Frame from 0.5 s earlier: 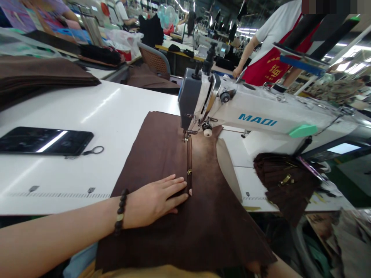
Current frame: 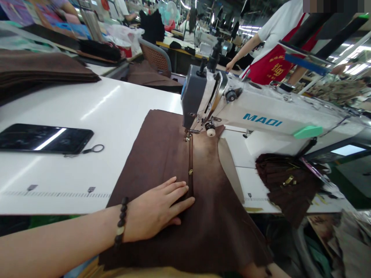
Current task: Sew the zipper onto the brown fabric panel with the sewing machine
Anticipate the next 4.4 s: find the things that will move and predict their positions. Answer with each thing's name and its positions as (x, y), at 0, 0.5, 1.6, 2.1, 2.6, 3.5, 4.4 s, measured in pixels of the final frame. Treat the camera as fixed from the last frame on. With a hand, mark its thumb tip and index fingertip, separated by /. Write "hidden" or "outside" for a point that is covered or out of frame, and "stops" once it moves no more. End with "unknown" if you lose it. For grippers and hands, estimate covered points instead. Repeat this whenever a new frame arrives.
brown fabric panel: (183, 189) (181, 183) (171, 171) (170, 138) (171, 166) (172, 165) (170, 156)
brown zipper with brass slider: (191, 166) (190, 166) (190, 168) (190, 168) (190, 169) (191, 161) (190, 153)

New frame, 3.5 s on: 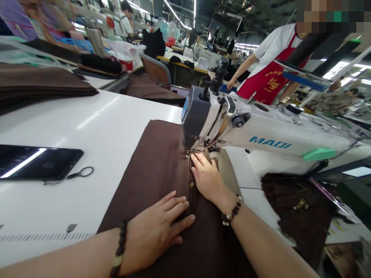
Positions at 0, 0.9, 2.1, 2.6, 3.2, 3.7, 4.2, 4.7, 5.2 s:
brown fabric panel: (171, 189) (169, 177) (174, 170) (170, 156) (171, 157) (169, 159) (167, 162) (167, 161) (168, 158)
brown zipper with brass slider: (192, 184) (191, 173) (188, 162) stops
left hand: (187, 239)/(196, 221) (185, 207)/(194, 195) (183, 184)/(192, 175) (181, 181)/(193, 173) (183, 181)/(185, 180) (185, 188)/(193, 173) (186, 191)/(191, 176) (188, 189)/(193, 175) (187, 185)/(192, 172)
right hand: (194, 168)/(190, 155) (192, 154)/(191, 157) unknown

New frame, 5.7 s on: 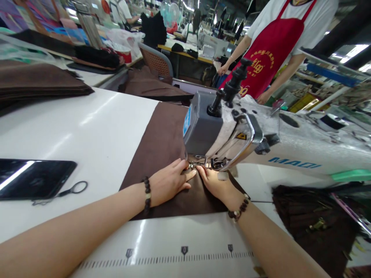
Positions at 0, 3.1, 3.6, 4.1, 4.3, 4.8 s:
brown fabric panel: (168, 158) hidden (177, 156) (192, 171) (192, 167) (197, 170)

